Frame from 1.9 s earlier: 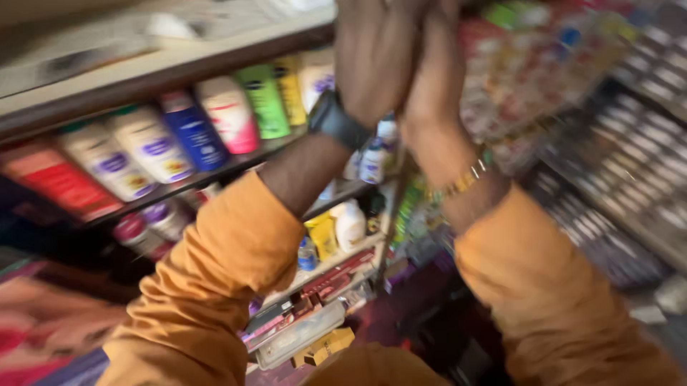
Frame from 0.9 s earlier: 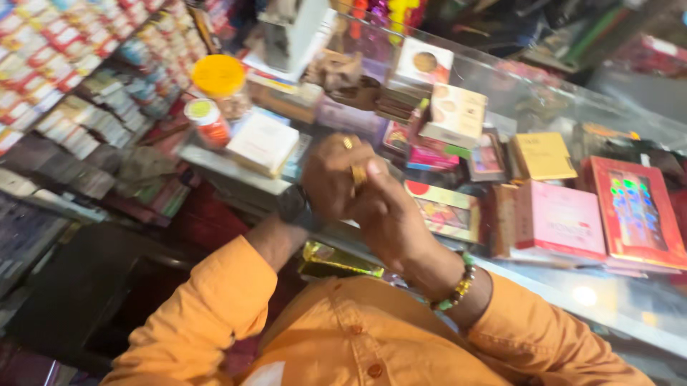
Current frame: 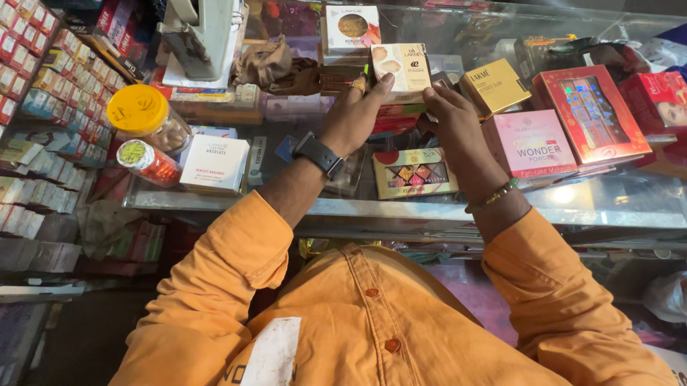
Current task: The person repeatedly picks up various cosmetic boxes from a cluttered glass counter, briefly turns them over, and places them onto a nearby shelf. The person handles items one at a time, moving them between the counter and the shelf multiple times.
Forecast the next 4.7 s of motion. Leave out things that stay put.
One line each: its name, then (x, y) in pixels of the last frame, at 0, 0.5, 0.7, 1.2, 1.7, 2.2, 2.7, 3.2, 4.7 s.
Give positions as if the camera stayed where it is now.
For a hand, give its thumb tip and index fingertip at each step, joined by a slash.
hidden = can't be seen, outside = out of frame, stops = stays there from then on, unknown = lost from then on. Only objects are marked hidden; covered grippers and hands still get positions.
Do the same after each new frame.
cream Lakme box with dark brown sides: (400, 72) (402, 75) (350, 83) (341, 134) (330, 126) (330, 126) (330, 126) (330, 126) hidden
white Lakme Absolute box: (215, 163) (215, 163) (215, 163) (215, 163) (215, 163) (215, 163) (215, 163) (215, 163) (331, 144)
green and pink 2-in-1 box stack: (397, 120) (397, 120) (397, 120) (397, 120) (397, 120) (416, 85) (412, 88) (397, 106) (397, 106)
left hand: (388, 76)/(387, 79) (386, 78)/(388, 75) (338, 88)/(356, 85) (337, 138)/(323, 124) (369, 138)/(356, 104) (412, 92)/(382, 101) (409, 96)/(394, 105) (273, 183)/(221, 159) (346, 182)/(312, 140)
right hand: (431, 89)/(424, 84) (414, 115)/(429, 89) (406, 152)/(415, 117) (412, 178)/(420, 173) (436, 129)/(460, 94) (428, 111)/(423, 107) (434, 101)/(417, 112) (313, 196)/(316, 157) (359, 212)/(392, 147)

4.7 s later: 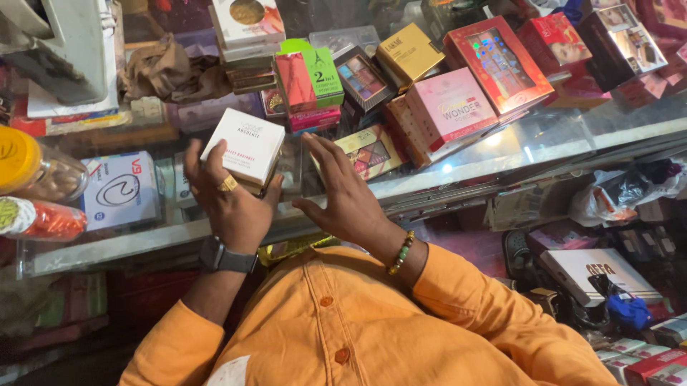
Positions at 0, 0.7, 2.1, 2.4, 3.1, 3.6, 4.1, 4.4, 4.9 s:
white Lakme Absolute box: (245, 145) (255, 120) (260, 150) stops
shiny gold box: (258, 182) hidden hidden hidden hidden hidden (145, 239) stops
stack of gold, white and maroon boxes: (409, 55) (409, 55) (399, 66) (395, 63) (396, 65) outside (314, 167) (281, 215) (183, 223)
maroon box with gold end: hidden hidden hidden hidden hidden hidden (298, 128) (230, 211) (164, 189)
green and pink 2-in-1 box stack: (308, 83) (329, 77) (258, 95) stops
pink Wonder Powder box: (451, 106) (451, 106) (439, 130) (439, 133) (416, 118) (403, 128) stops
left hand: (277, 179)/(223, 146) (313, 153)/(297, 114) (418, 56)/(389, 64) (417, 56)/(388, 64) (414, 63)/(396, 67) outside (326, 216)/(256, 116) (282, 303)/(178, 197) (204, 261)/(99, 189)
right hand: (296, 206)/(309, 134) (351, 122)/(348, 90) (426, 90)/(419, 94) (417, 90)/(417, 85) (406, 161)/(392, 96) (395, 145)/(395, 62) (303, 210)/(307, 133) (306, 237)/(263, 208) (200, 250)/(198, 175)

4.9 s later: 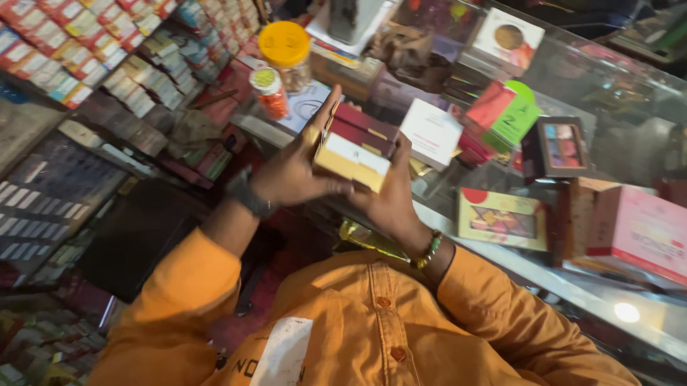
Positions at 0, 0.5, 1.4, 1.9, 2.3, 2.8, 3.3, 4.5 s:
stack of gold, white and maroon boxes: (354, 157) (350, 136) (313, 184) outside outside hidden hidden hidden
maroon box with gold end: (366, 121) (359, 111) (360, 160) (41, 358) hidden hidden hidden hidden
left hand: (353, 196)/(333, 91) (346, 168)/(337, 93) (279, 186)/(319, 151) outside/(15, 379) unknown
right hand: (346, 186)/(391, 128) (341, 168)/(335, 129) (360, 185)/(359, 176) (111, 348)/(74, 323) unknown

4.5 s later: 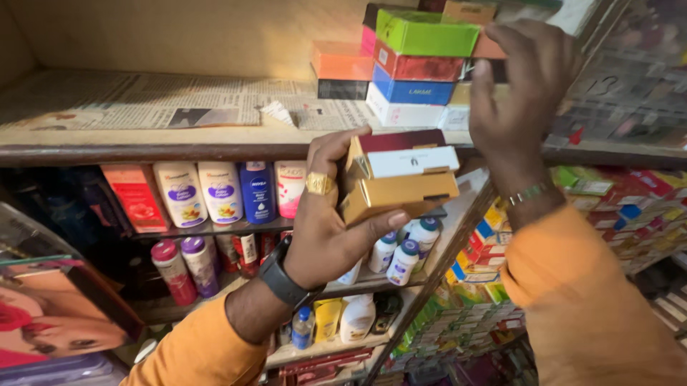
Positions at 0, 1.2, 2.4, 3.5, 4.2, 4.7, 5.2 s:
stack of gold, white and maroon boxes: (400, 174) (357, 184) (351, 83) (382, 96) hidden hidden hidden
left hand: (406, 217)/(363, 136) (337, 199)/(326, 172) (338, 132)/(331, 37) (385, 119)/(357, 103) outside unknown
right hand: (486, 73)/(485, 43) (400, 188)/(395, 172) (377, 64)/(333, 72) (391, 131)/(413, 114) outside unknown

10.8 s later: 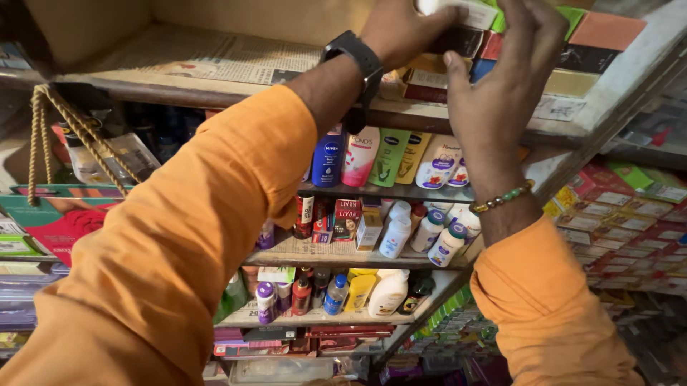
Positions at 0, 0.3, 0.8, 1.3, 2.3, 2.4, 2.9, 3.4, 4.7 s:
white Lakme Absolute box: (462, 11) (455, 7) (458, 13) (477, 30) hidden hidden hidden hidden hidden
left hand: (456, 3)/(446, 7) (436, 44)/(410, 40) (454, 50)/(402, 39) (446, 22)/(429, 29) outside outside unknown
right hand: (447, 60)/(497, 11) (455, 71)/(504, 22) (455, 75)/(501, 32) (450, 86)/(482, 73) outside outside unknown

